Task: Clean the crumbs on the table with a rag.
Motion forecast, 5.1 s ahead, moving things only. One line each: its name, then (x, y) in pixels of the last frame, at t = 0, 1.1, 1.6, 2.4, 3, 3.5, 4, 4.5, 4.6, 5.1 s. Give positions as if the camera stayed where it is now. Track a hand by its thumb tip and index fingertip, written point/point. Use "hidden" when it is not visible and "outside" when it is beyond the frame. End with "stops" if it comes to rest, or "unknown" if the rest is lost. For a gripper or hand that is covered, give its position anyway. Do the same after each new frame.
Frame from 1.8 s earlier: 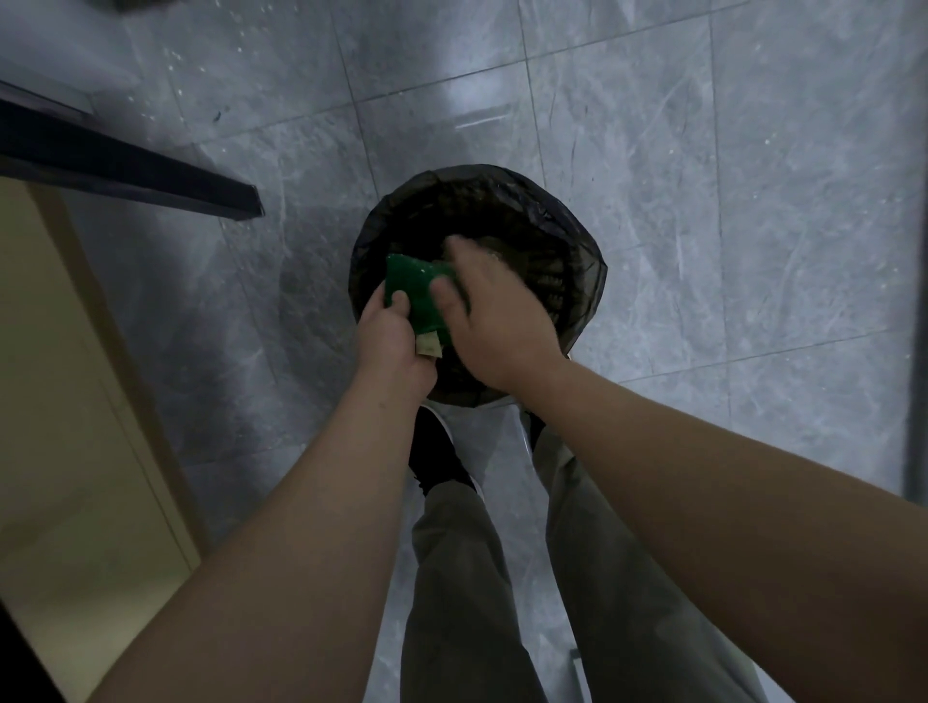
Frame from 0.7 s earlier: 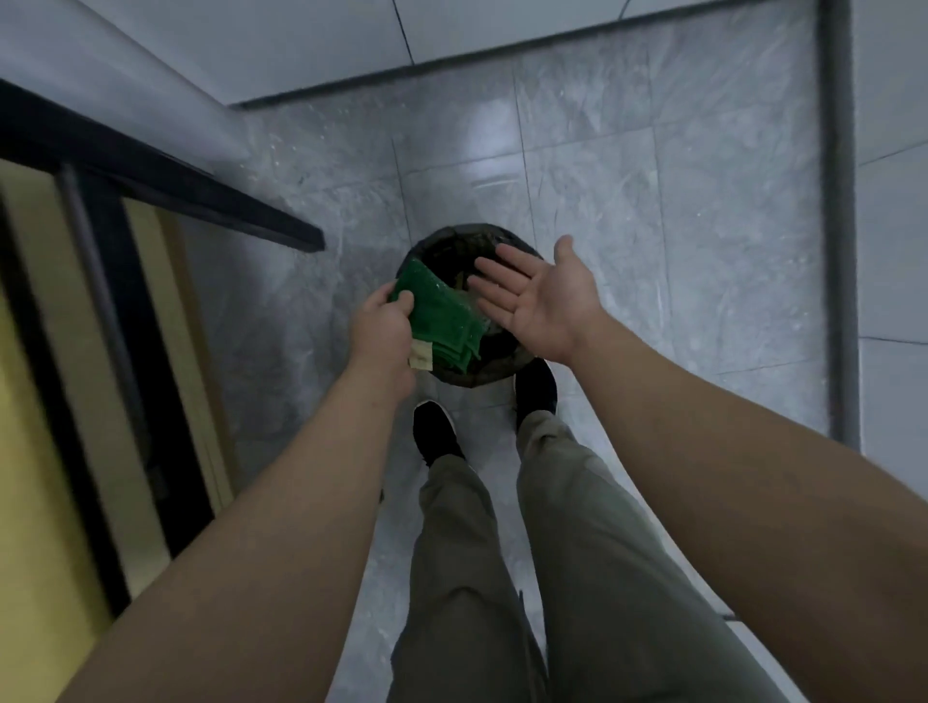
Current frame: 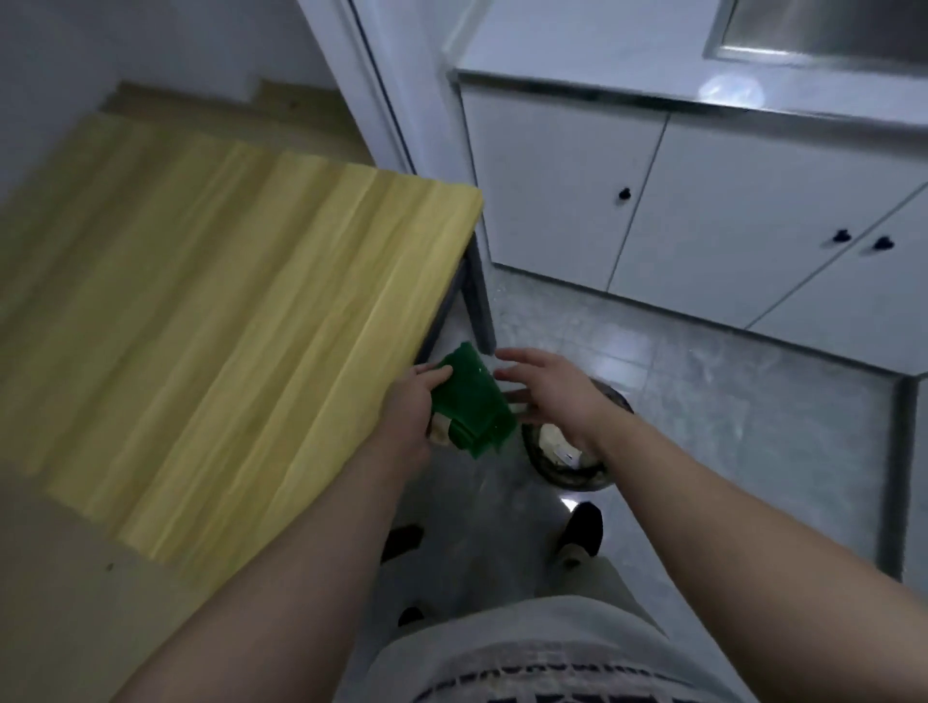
green rag: (473, 400) (42, 592) (11, 514) (55, 439) (60, 423) (53, 436) (59, 426) (81, 442) (91, 451) (180, 503)
left hand: (456, 373)/(456, 369) (6, 566)/(46, 545) outside/(10, 470) (44, 443)/(66, 409) (43, 397)/(67, 393) (72, 417)/(85, 421) (45, 401)/(73, 407) (76, 416)/(92, 430) (87, 423)/(109, 439) (169, 474)/(198, 486)
right hand: (503, 367)/(494, 353) (58, 564)/(46, 545) outside/(77, 448) (48, 442)/(73, 409) (67, 444)/(93, 414) (34, 456)/(58, 437) (28, 459)/(60, 434) (39, 479)/(76, 455) (47, 485)/(88, 465) (138, 548)/(179, 523)

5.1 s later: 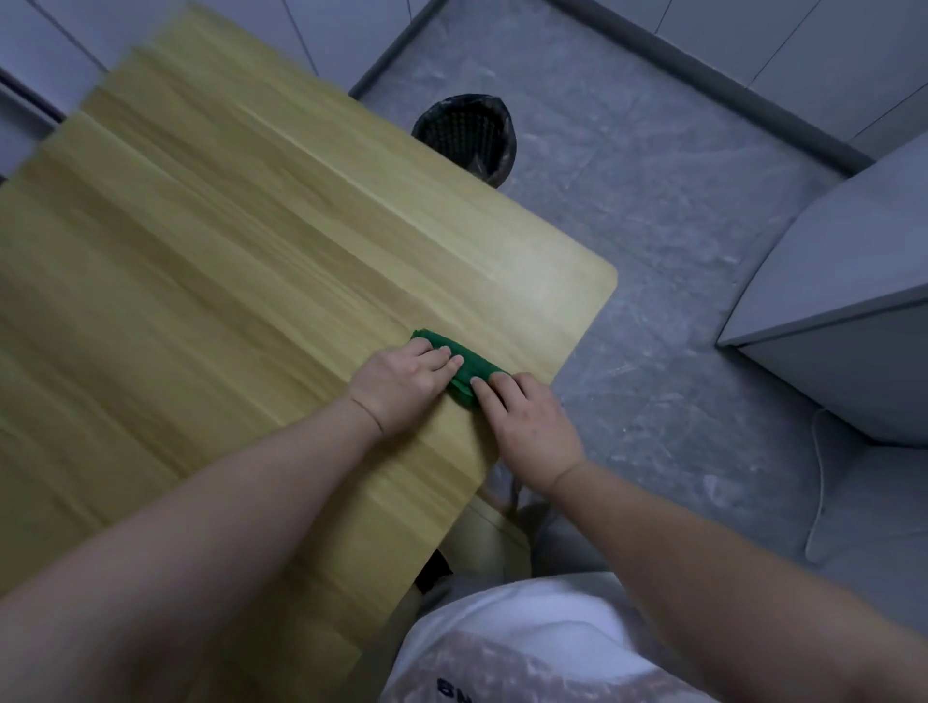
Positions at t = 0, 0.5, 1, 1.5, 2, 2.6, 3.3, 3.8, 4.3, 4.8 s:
green rag: (465, 370) (556, 244) (577, 218) (369, 411) (191, 588) (174, 595) (342, 388) (485, 265) (548, 212) (461, 267)
left hand: (428, 372)/(448, 363) (520, 238)/(519, 245) (547, 205)/(544, 212) (325, 410)/(329, 410) (155, 591)/(164, 586) (140, 598)/(151, 594) (309, 390)/(319, 388) (455, 254)/(449, 262) (511, 198)/(504, 209) (421, 253)/(418, 261)
right hand: (508, 417)/(487, 383) (592, 279)/(577, 262) (611, 256)/(596, 228) (414, 461)/(381, 405) (231, 639)/(199, 589) (212, 653)/(180, 604) (382, 447)/(359, 407) (524, 302)/(510, 273) (589, 237)/(576, 242) (498, 314)/(491, 303)

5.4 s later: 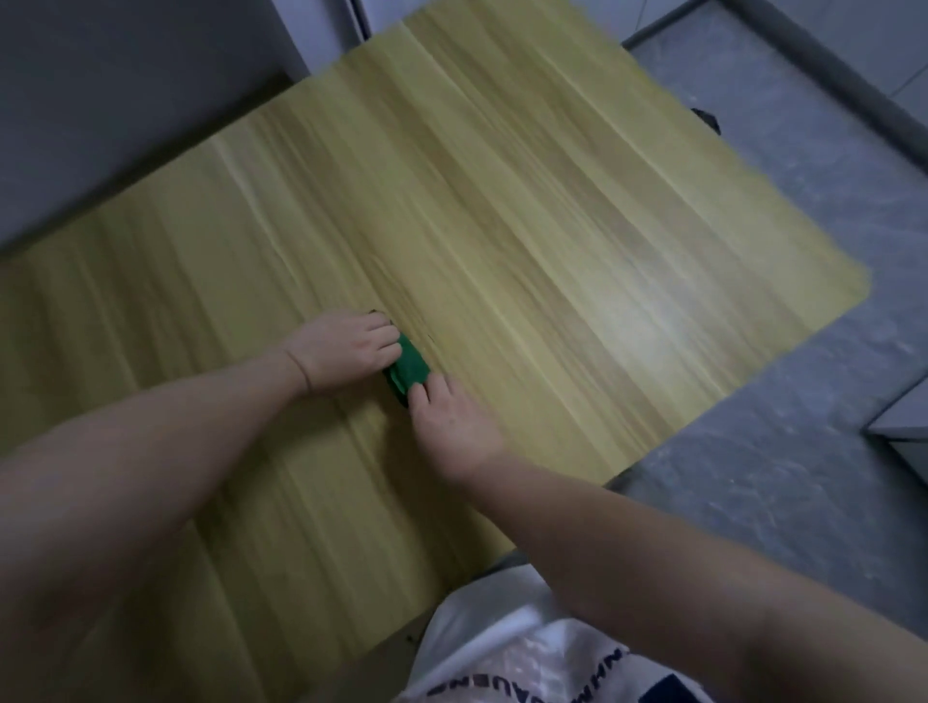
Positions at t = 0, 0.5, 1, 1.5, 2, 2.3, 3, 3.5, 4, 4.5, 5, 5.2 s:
green rag: (406, 365) (440, 343) (596, 248) (737, 168) (757, 153) (653, 178) (371, 309) (476, 245) (665, 146) (722, 122) (577, 180) (479, 229)
left hand: (379, 346)/(377, 352) (406, 333)/(410, 335) (566, 235)/(563, 238) (709, 155)/(694, 165) (737, 121)/(735, 128) (626, 154)/(611, 170) (345, 303)/(347, 313) (462, 236)/(464, 243) (654, 125)/(648, 137) (711, 88)/(709, 100) (563, 157)/(563, 163) (458, 212)/(454, 220)
right hand: (427, 407)/(419, 391) (456, 379)/(451, 367) (616, 281)/(608, 278) (759, 202)/(749, 201) (781, 186)/(772, 179) (678, 225)/(665, 207) (388, 345)/(382, 334) (493, 271)/(487, 270) (692, 174)/(679, 174) (749, 149)/(737, 147) (595, 217)/(588, 205) (501, 261)/(492, 252)

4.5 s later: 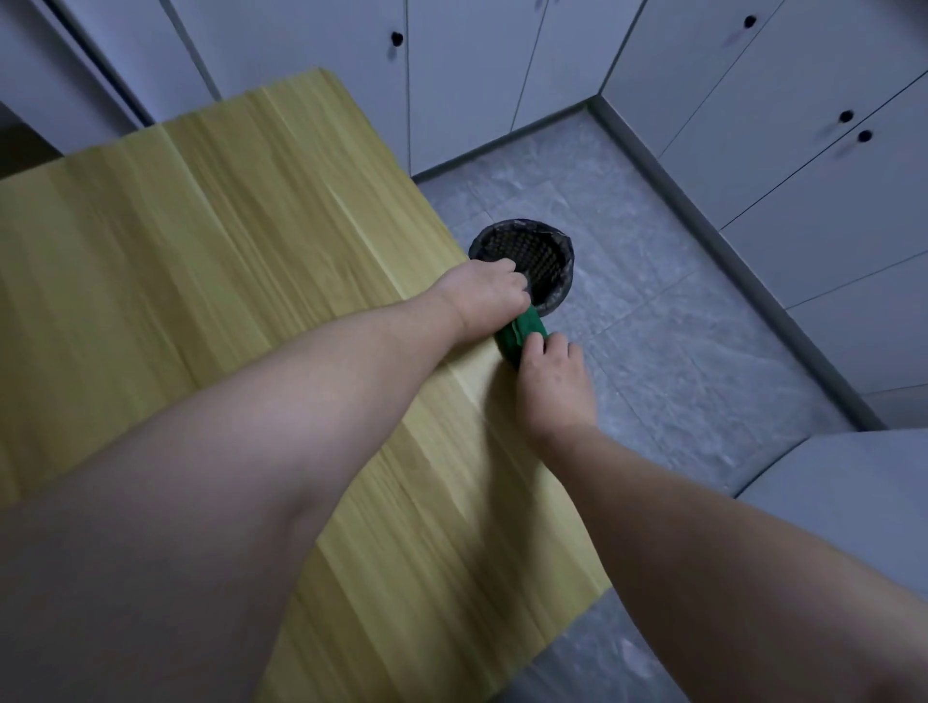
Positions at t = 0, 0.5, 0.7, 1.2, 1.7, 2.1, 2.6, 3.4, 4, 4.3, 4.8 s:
green rag: (519, 329) (329, 405) (182, 469) (22, 531) (206, 414) (414, 312) (490, 284) (146, 423) (17, 482) (185, 376) (448, 257)
left hand: (507, 292)/(511, 296) (310, 377)/(323, 371) (151, 443)/(157, 443) outside/(15, 514) (180, 393)/(189, 393) (389, 282)/(393, 284) (475, 243)/(476, 253) (106, 404)/(107, 405) outside/(8, 465) (161, 358)/(168, 356) (427, 223)/(430, 227)
right hand: (544, 368)/(535, 358) (346, 460)/(341, 440) (204, 525)/(196, 505) (28, 599)/(23, 580) (224, 458)/(227, 449) (438, 348)/(434, 343) (515, 316)/(506, 308) (168, 470)/(167, 456) (35, 534)/(36, 517) (205, 416)/(209, 408) (475, 290)/(469, 287)

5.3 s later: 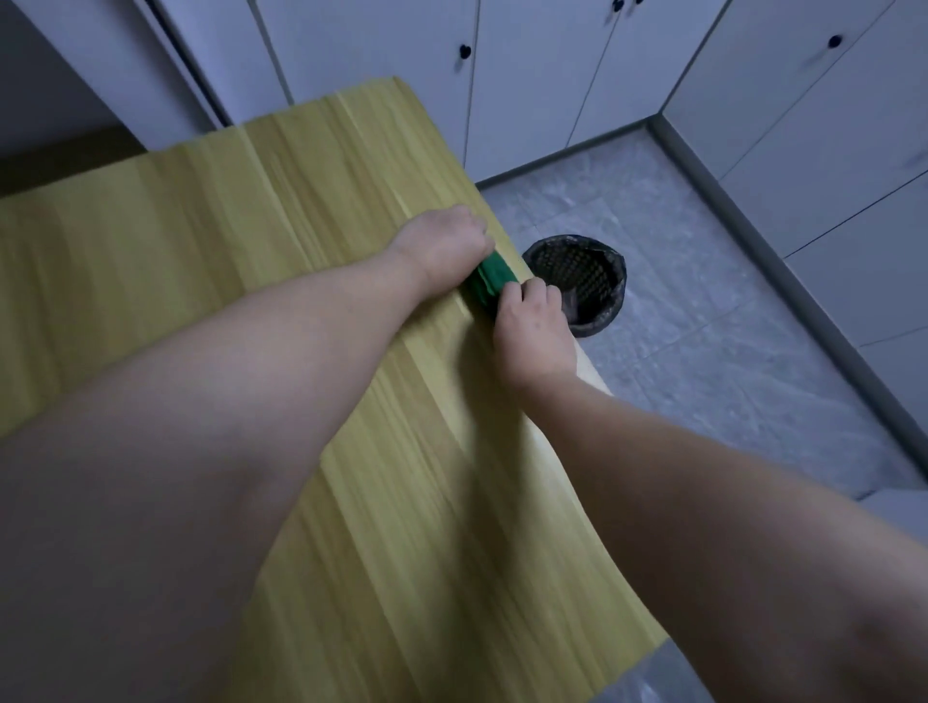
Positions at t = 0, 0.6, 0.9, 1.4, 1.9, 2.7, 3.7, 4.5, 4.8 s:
green rag: (489, 278) (32, 474) outside (187, 349) (452, 230) (324, 254) (59, 318) (376, 198) (434, 178)
left hand: (466, 241)/(470, 246) outside/(10, 451) outside (163, 328)/(172, 330) (432, 194)/(436, 202) (298, 222)/(306, 226) (24, 306)/(55, 300) (348, 170)/(365, 175) (404, 151)/(419, 159)
right hand: (525, 317)/(513, 306) (67, 519)/(56, 499) outside (205, 401)/(215, 396) (478, 264)/(474, 259) (346, 289)/(340, 282) (88, 359)/(82, 348) (404, 225)/(393, 219) (462, 212)/(450, 205)

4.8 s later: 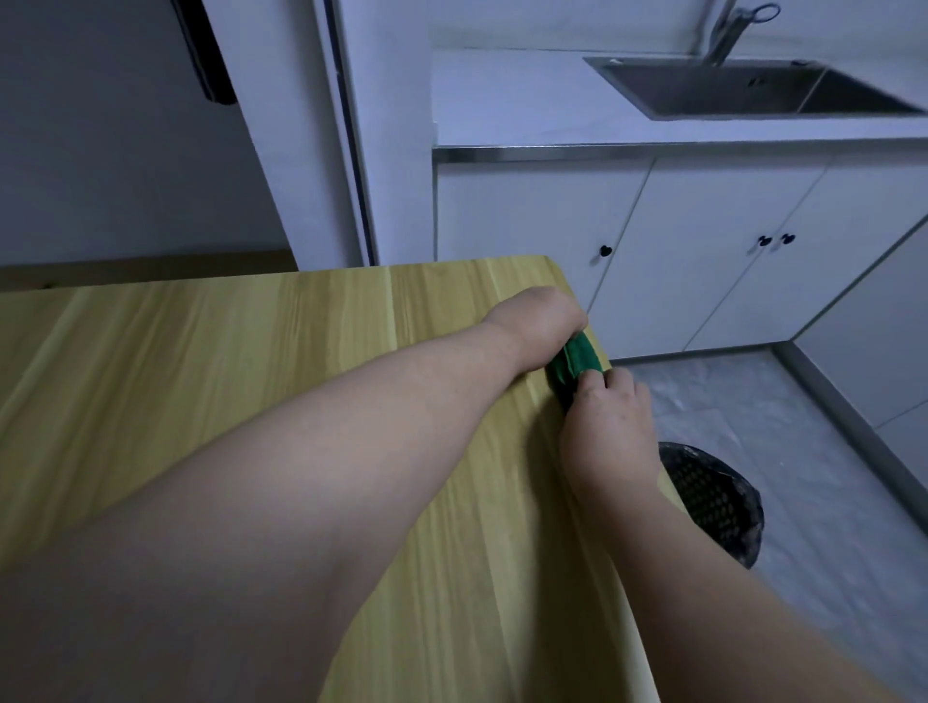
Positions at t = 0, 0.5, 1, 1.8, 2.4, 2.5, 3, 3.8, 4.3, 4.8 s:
green rag: (576, 361) (586, 363) (606, 357) (458, 338) (103, 314) (102, 321) (243, 299) (591, 292) (641, 408) outside
left hand: (547, 325)/(561, 336) (556, 326)/(574, 337) (576, 323)/(596, 332) (435, 312)/(457, 310) (85, 308)/(117, 297) (83, 316)/(116, 305) (225, 294)/(250, 289) (572, 283)/(586, 282) (592, 393)/(604, 394) outside
right hand: (605, 408)/(589, 395) (617, 406)/(602, 391) (638, 402)/(621, 389) (478, 381)/(464, 367) (80, 363)/(91, 341) (70, 365)/(85, 348) (229, 338)/(231, 332) (604, 318)/(590, 309) (679, 517)/(662, 487) unknown

